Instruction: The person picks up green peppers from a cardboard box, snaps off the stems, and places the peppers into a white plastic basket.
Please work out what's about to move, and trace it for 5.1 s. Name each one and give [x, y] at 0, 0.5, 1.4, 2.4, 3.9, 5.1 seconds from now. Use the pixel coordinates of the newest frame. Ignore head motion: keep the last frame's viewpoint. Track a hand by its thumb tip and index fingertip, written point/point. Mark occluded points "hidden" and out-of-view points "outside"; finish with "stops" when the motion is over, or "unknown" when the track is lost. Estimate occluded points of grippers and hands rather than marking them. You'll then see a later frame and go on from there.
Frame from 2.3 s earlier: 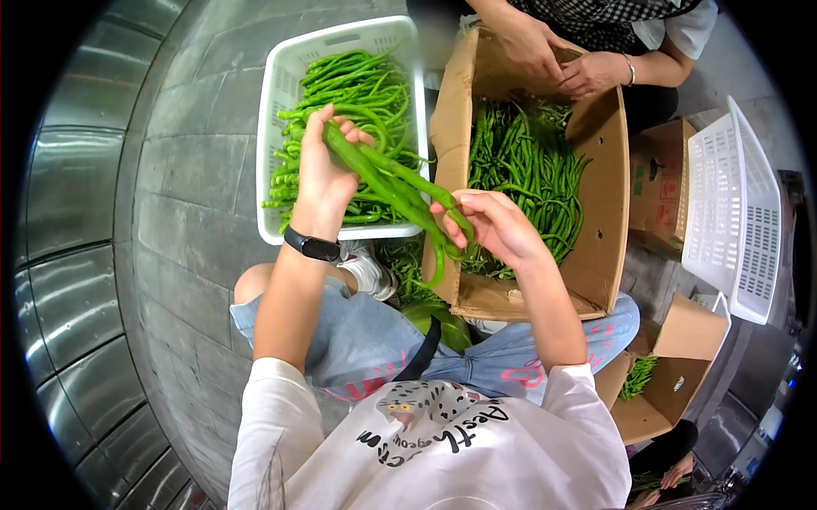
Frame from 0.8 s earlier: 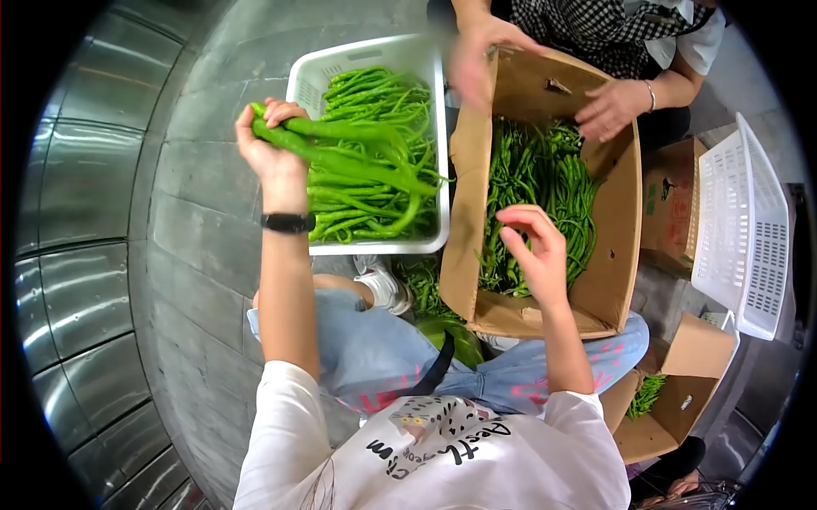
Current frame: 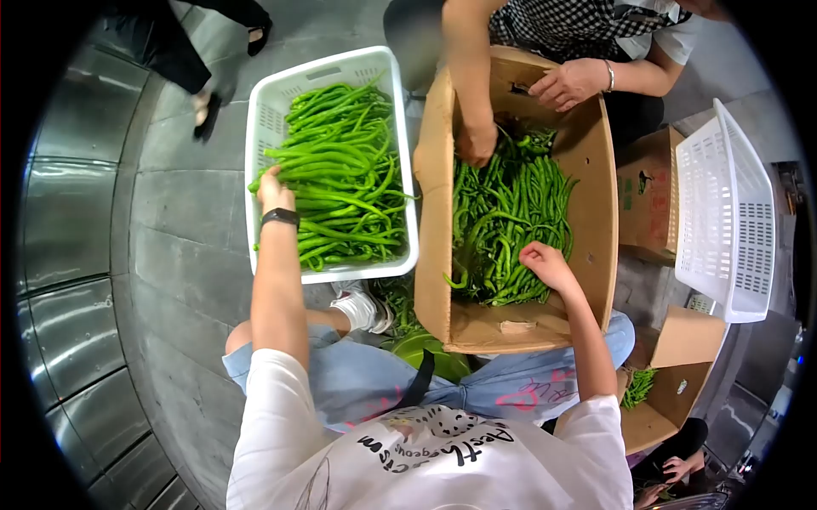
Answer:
bunch of green peppers: [319, 166] [335, 175] hidden hidden hidden hidden
long green pepper: hidden [461, 274] [461, 243] [339, 265] [417, 299] [350, 275]
long green pepper: hidden hidden hidden hidden [432, 268] [358, 261]
left hand: [276, 165]/[272, 167] [317, 196]/[314, 181] [433, 265]/[443, 234] [322, 213]/[349, 223] [429, 271]/[431, 268] [361, 228]/[387, 223]
right hand: [523, 258]/[524, 257] [475, 278]/[463, 252] [454, 274]/[456, 240] [483, 292]/[481, 285] [449, 244]/[442, 254] [521, 256]/[510, 251]

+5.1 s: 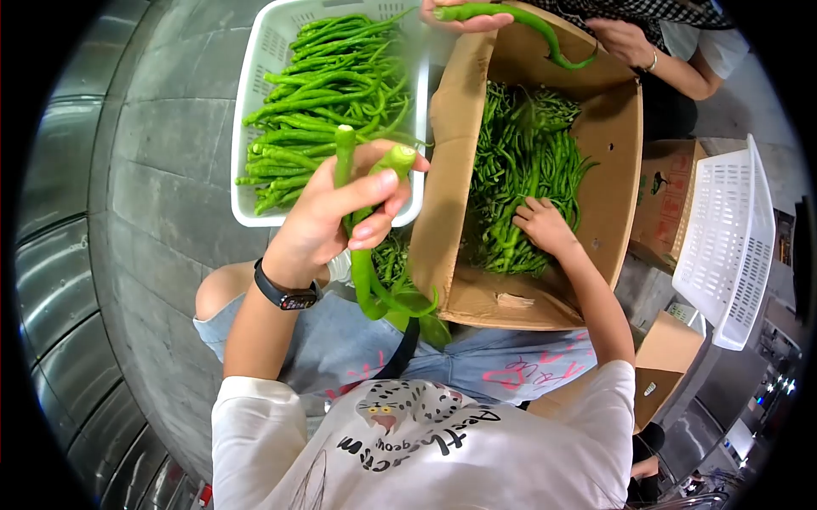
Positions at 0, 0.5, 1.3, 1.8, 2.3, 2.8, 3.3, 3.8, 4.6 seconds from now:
long green pepper: [352, 223] [408, 234] [437, 276] [412, 237] [436, 274] [407, 242] [420, 254] [414, 246] [318, 124]
long green pepper: [378, 210] [428, 227] [466, 253] [431, 236] [457, 265] [421, 229] [435, 239] [432, 237] [318, 124]
curved green pepper: [529, 204] [532, 205] [535, 181] [573, 233] [553, 246] [473, 228] [469, 261] [469, 264] [321, 129]
left hand: [391, 168]/[421, 167] [463, 237]/[456, 209] [488, 268]/[487, 259] [460, 215]/[480, 209] [487, 292]/[504, 262] [469, 254]/[455, 216] [480, 278]/[475, 241] [469, 273]/[475, 240] [259, 96]/[262, 91]
right hand: [529, 228]/[518, 220] [534, 250]/[548, 235] [515, 213]/[508, 215] [558, 199]/[539, 196] [536, 211]/[522, 218] [464, 251]/[474, 212] [503, 234]/[501, 250] [530, 220]/[511, 238] [537, 252]/[541, 244]

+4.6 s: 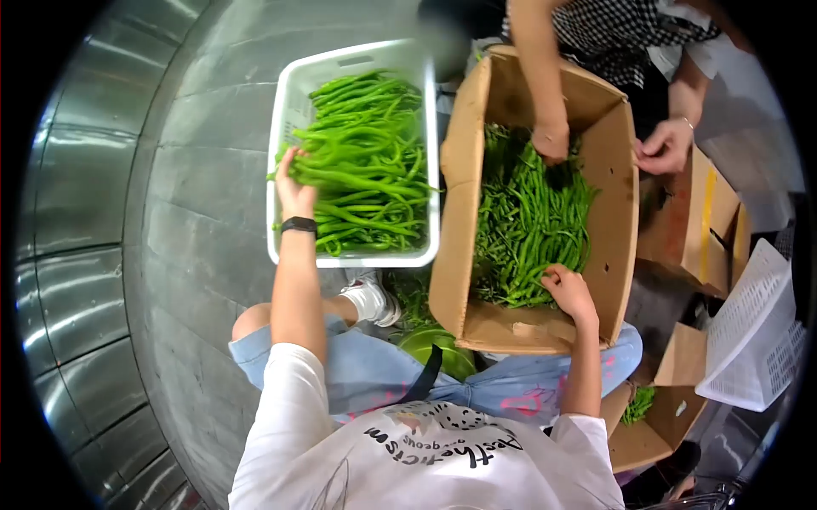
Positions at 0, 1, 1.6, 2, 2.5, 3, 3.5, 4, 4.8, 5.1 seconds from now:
bunch of green peppers: hidden [559, 229] [642, 266] [574, 324] [516, 246] [471, 256] [429, 269] [452, 272] [456, 295] [468, 286]
left hand: [289, 151]/[291, 147] [346, 215]/[338, 224] [427, 242]/[432, 255] [570, 262]/[584, 277] [543, 237]/[550, 196] [499, 275]/[509, 220] [453, 275]/[462, 257] [482, 281]/[488, 251] [470, 335]/[495, 285] [475, 322]/[495, 267]
right hand: [546, 281]/[550, 273] [559, 223]/[580, 222] [650, 258]/[662, 254] [588, 358]/[598, 363] [586, 321]/[586, 299] [519, 193]/[513, 199] [490, 225]/[480, 245] [496, 235]/[486, 243] [516, 212]/[512, 224] [610, 196]/[600, 211]

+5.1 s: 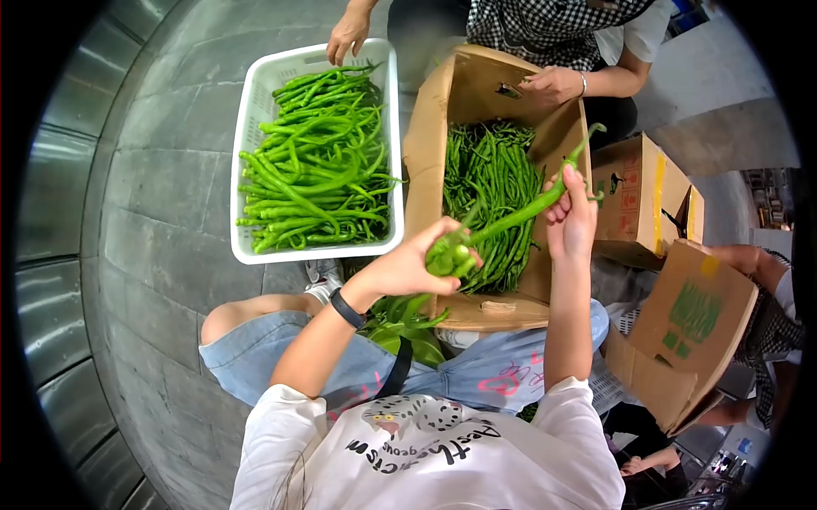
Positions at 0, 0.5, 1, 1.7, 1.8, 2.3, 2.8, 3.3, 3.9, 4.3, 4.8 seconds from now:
bunch of green peppers: [447, 255] [403, 231] [445, 249] [445, 253] [444, 253] [451, 259] [463, 268] [393, 246] [313, 192] [304, 158] [330, 154]
left hand: [456, 290]/[470, 236] [441, 228]/[436, 212] [470, 270]/[468, 243] [467, 265]/[462, 232] [472, 275]/[470, 233] [474, 287]/[468, 254] [482, 299]/[484, 252] [417, 274]/[424, 212] [228, 155]/[237, 157] [257, 151]/[247, 167] [280, 139]/[223, 154]
right hand: [572, 167]/[563, 181] [561, 212]/[567, 213] [493, 230]/[499, 248] [441, 256]/[451, 239] [455, 241]/[462, 233] [512, 202]/[500, 214] [495, 214]/[489, 222] [520, 207]/[516, 212] [473, 263]/[474, 243] [506, 248]/[509, 240] [491, 237]/[511, 234]

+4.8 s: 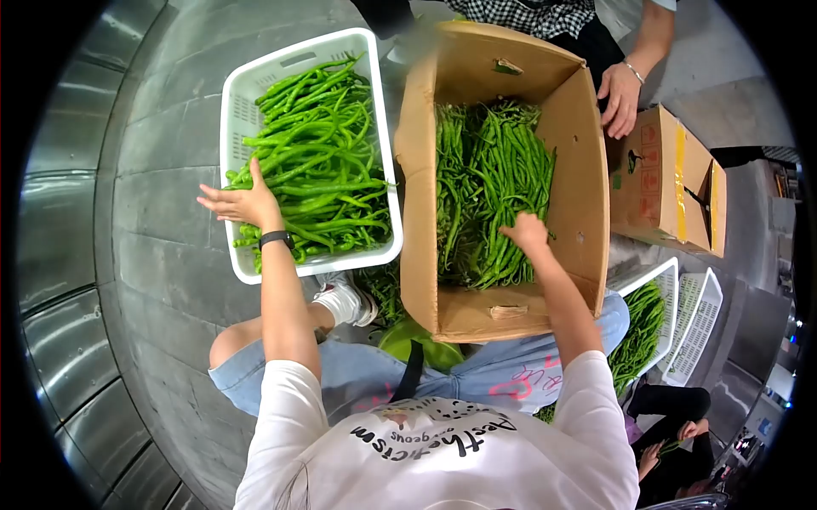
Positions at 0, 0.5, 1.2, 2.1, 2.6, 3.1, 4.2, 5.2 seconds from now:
bunch of green peppers: hidden [512, 222] [551, 250] [498, 252] [473, 284] [454, 305] [468, 299] [452, 316]
left hand: [258, 159]/[202, 186] [359, 191]/[329, 145] [506, 217]/[543, 219] [516, 225]/[523, 211] [496, 272]/[496, 255] [482, 304]/[492, 282] [488, 281]/[494, 264] [497, 322]/[494, 283]
right hand: [501, 230]/[522, 225] [505, 228]/[522, 227] [579, 262]/[576, 262] [507, 263]/[511, 247] [526, 241]/[521, 256] [487, 266]/[481, 269] [502, 264]/[503, 256] [475, 297]/[475, 284]

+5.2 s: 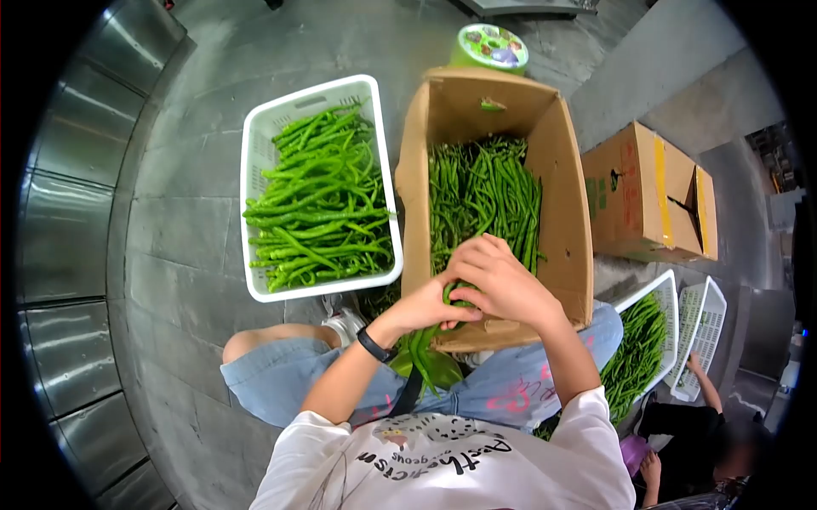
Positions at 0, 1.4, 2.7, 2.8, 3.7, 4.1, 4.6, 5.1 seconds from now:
bunch of green peppers: [440, 312] [467, 353] [322, 239] [308, 240] [310, 223] [314, 232] hidden hidden
left hand: [481, 316]/[478, 285] [493, 369]/[516, 356] [292, 211]/[308, 201] [278, 213]/[289, 215] [279, 232]/[275, 229] [274, 242]/[259, 255] [313, 222]/[304, 213] [325, 218]/[321, 210]
right hand: [459, 292]/[458, 281] [503, 325]/[494, 332] [484, 282]/[489, 271] [483, 282]/[487, 271] [480, 283]/[484, 274] [508, 261]/[512, 252] [475, 225]/[483, 229] [446, 242]/[459, 241]

